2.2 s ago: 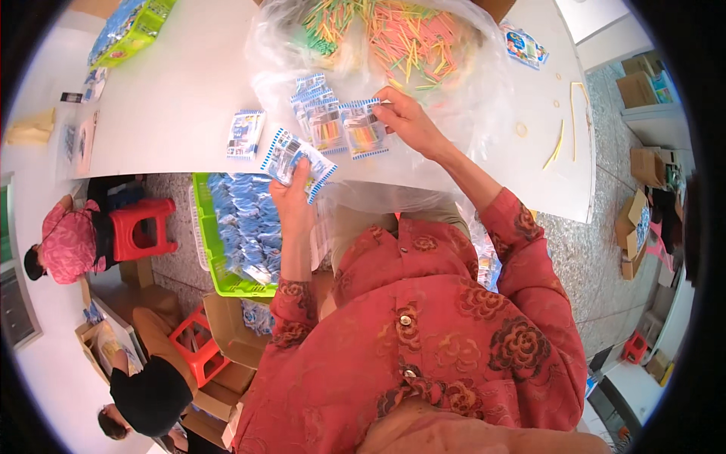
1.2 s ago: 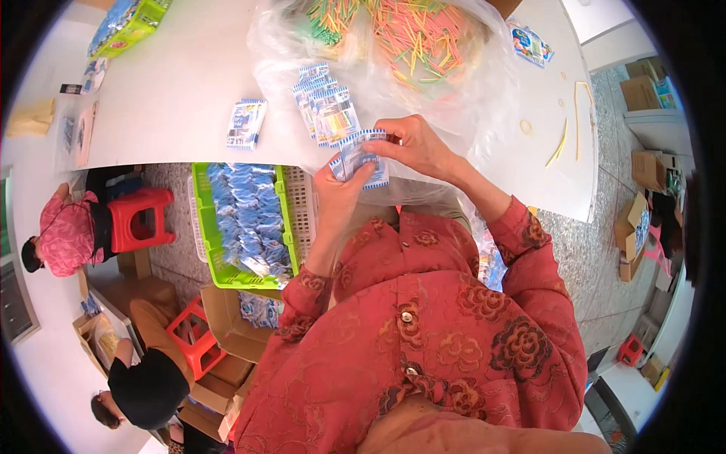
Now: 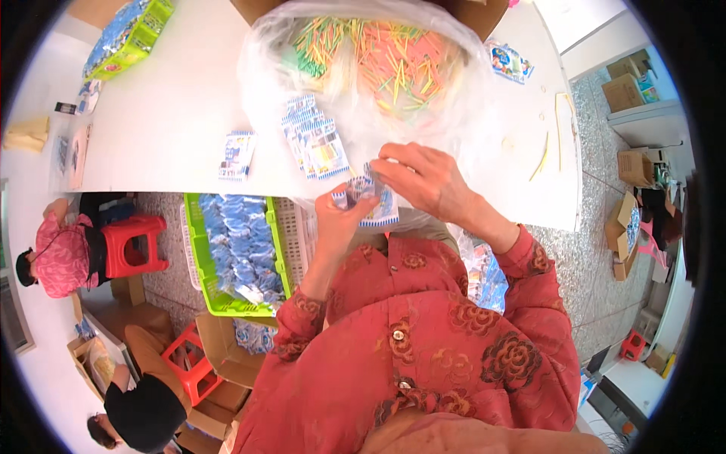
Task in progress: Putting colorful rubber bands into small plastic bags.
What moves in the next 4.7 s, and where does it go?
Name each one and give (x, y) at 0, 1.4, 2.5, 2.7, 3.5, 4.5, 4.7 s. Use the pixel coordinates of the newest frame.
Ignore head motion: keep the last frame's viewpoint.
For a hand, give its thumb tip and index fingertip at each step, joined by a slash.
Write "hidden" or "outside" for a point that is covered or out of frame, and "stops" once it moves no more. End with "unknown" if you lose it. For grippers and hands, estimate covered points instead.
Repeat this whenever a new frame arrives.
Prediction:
small blue-striped plastic bag: (373, 200) (384, 163) (365, 151) (365, 152) (378, 153) (388, 142) (388, 144)
bunch of pink rubber bands: hidden hidden hidden (405, 52) (406, 101) (436, 121) (431, 109)
left hand: (373, 196)/(370, 187) (386, 163)/(383, 156) (367, 155)/(359, 142) (367, 157)/(359, 143) (379, 152)/(376, 143) (389, 144)/(385, 138) (391, 145)/(388, 137)
right hand: (391, 177)/(384, 166) (401, 151)/(399, 143) (400, 53)/(403, 52) (404, 56)/(405, 53) (400, 106)/(404, 106) (425, 119)/(420, 108) (416, 118)/(416, 113)

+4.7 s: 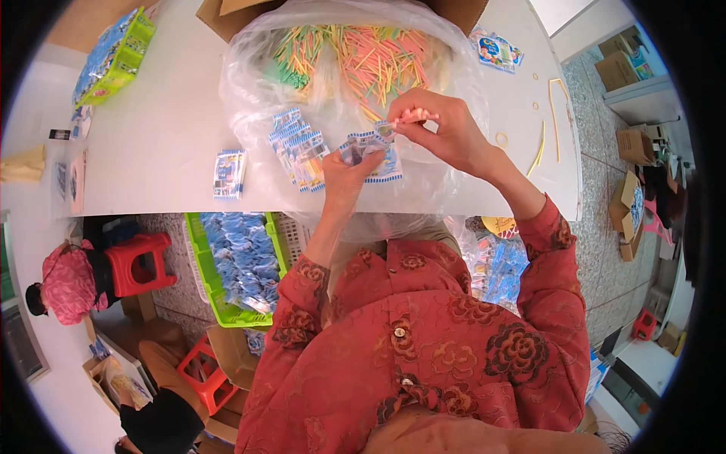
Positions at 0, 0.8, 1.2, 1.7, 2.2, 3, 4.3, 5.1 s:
small blue-striped plastic bag: (375, 154) (381, 158) (383, 155) (369, 150) (363, 154) (370, 153) (382, 170) (380, 172)
bunch of pink rubber bands: (415, 116) (395, 110) (386, 119) (372, 120) (367, 124) (378, 129) hidden hidden
left hand: (380, 153)/(376, 145) (385, 156)/(381, 144) (385, 156)/(382, 141) (367, 156)/(362, 141) (360, 159)/(354, 145) (368, 158)/(367, 148) (379, 173)/(378, 157) (363, 177)/(362, 168)
right hand: (401, 127)/(400, 122) (385, 126)/(387, 125) (388, 108)/(374, 106) (407, 97)/(402, 93) (408, 97)/(407, 94) (420, 98)/(415, 92) (384, 138)/(367, 138) (407, 162)/(403, 158)

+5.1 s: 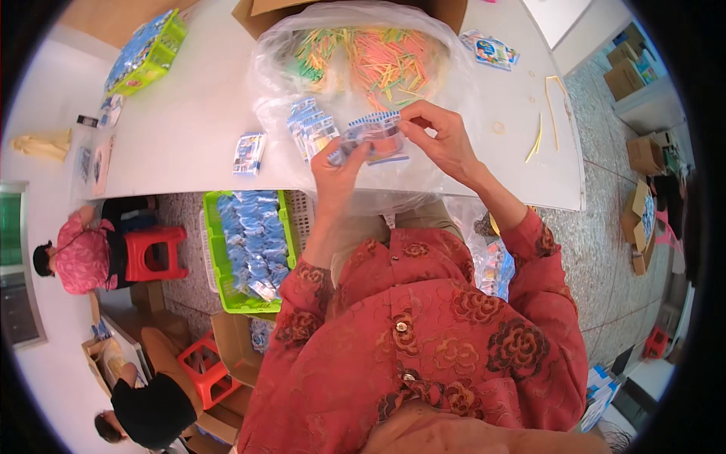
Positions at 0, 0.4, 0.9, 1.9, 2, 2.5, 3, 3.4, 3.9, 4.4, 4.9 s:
small blue-striped plastic bag: (378, 137) (358, 156) (326, 143) stops
small blue-striped plastic bag: hidden (309, 182) (311, 189) (362, 163) (364, 161) (370, 165) (373, 165) (377, 171) (391, 184) (370, 173) (347, 170)
left hand: (364, 144)/(364, 138) (327, 174)/(328, 168) (306, 183)/(314, 178) (366, 175)/(364, 170) (365, 176)/(364, 173) (375, 177)/(373, 174) (375, 179)/(374, 177) (377, 176)/(376, 175) (384, 188)/(386, 185) (369, 180)/(367, 177) (351, 174)/(344, 159)
right hand: (400, 128)/(398, 127) (364, 156)/(362, 149) (332, 137)/(331, 123) (377, 157)/(371, 144) (378, 160)/(370, 143) (385, 165)/(377, 146) (385, 171)/(379, 150) (391, 169)/(381, 155) (394, 182)/(391, 173) (377, 166)/(373, 162) (405, 86)/(390, 74)

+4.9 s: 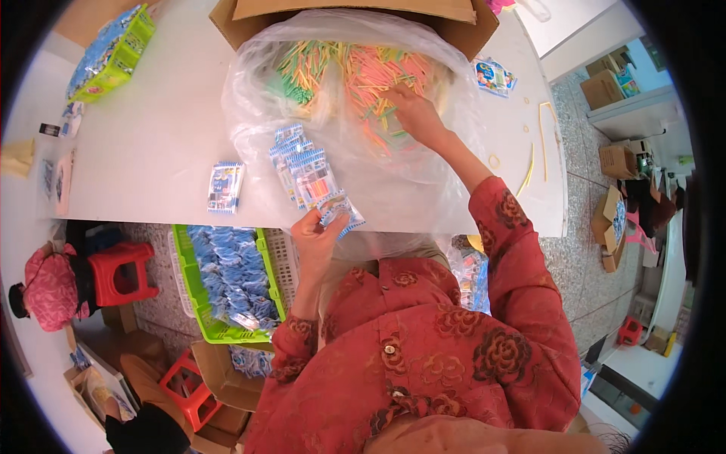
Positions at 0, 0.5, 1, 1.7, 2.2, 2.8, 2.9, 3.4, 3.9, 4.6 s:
small blue-striped plastic bag: (339, 212) (339, 210) (341, 210) (343, 211) (344, 214) (345, 216) (345, 216) (346, 216) (352, 217) (363, 204)
bunch of multicolored rubber bands: hidden hidden hidden hidden hidden hidden hidden hidden (397, 95) (400, 114)
left hand: (343, 217)/(335, 200) (344, 216)/(337, 198) (346, 215)/(339, 197) (347, 218)/(340, 199) (349, 221)/(342, 203) (349, 222)/(344, 206) (350, 222)/(344, 206) (350, 223)/(343, 204) (356, 223)/(349, 206) (366, 206)/(358, 209)
right hand: (399, 112)/(384, 98) (380, 109)/(364, 105) (380, 111)/(368, 108) (380, 97)/(380, 94) (363, 115)/(378, 94) (380, 101)/(379, 93) (378, 102)/(378, 95) (359, 99)/(361, 95) (387, 103)/(393, 102) (392, 118)/(402, 120)

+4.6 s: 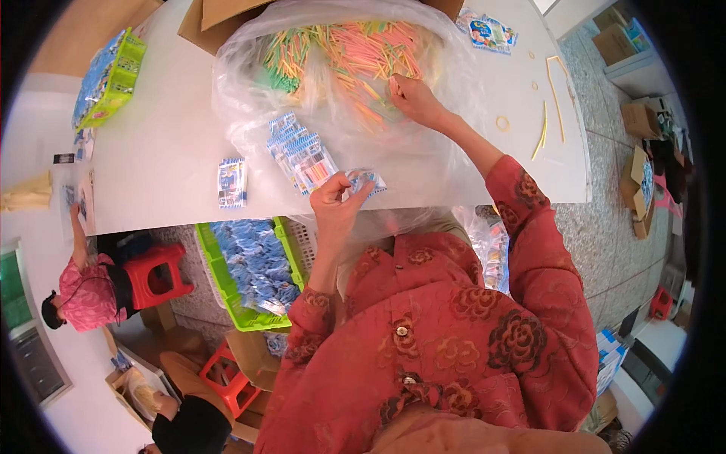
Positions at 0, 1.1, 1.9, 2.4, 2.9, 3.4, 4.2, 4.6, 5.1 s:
small blue-striped plastic bag: (363, 184) (387, 166) (388, 151) (386, 129) (375, 127) (370, 140) (331, 186) (330, 171) (325, 171)
bunch of multicolored rubber bands: (395, 86) (407, 116) (400, 121) hidden hidden hidden hidden hidden hidden
left hand: (366, 185)/(358, 190) (385, 174)/(380, 171) (390, 155)/(386, 153) (389, 137)/(386, 129) (367, 131)/(374, 125) (355, 143)/(362, 143) (336, 199)/(331, 189) (291, 168)/(269, 157) (280, 136)/(272, 130)
right hand: (387, 92)/(398, 92) (395, 136)/(395, 138) (391, 130)/(388, 125) (388, 99)/(374, 95) (398, 112)/(389, 107) (393, 122)/(393, 121) (342, 191)/(339, 184) (337, 173)/(343, 163) (335, 173)/(337, 159)

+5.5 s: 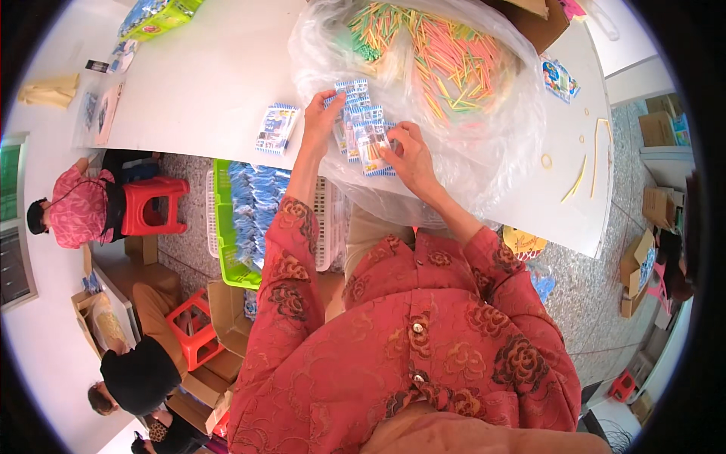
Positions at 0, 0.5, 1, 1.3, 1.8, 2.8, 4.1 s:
stack of filled blue-striped bags: (356, 113) (358, 128) (368, 152) (376, 160) (374, 158) (385, 143) (264, 270)
left hand: (341, 95)/(339, 93) (340, 115)/(338, 106) (374, 169)/(360, 129) (380, 181)/(365, 139) (372, 174)/(360, 134) (397, 156)/(374, 131) (277, 280)/(265, 266)
right hand: (383, 152)/(388, 140) (384, 154)/(389, 144) (388, 163)/(391, 144) (391, 171)/(396, 145) (383, 175)/(374, 137) (377, 163)/(383, 130) (387, 177)/(379, 171)

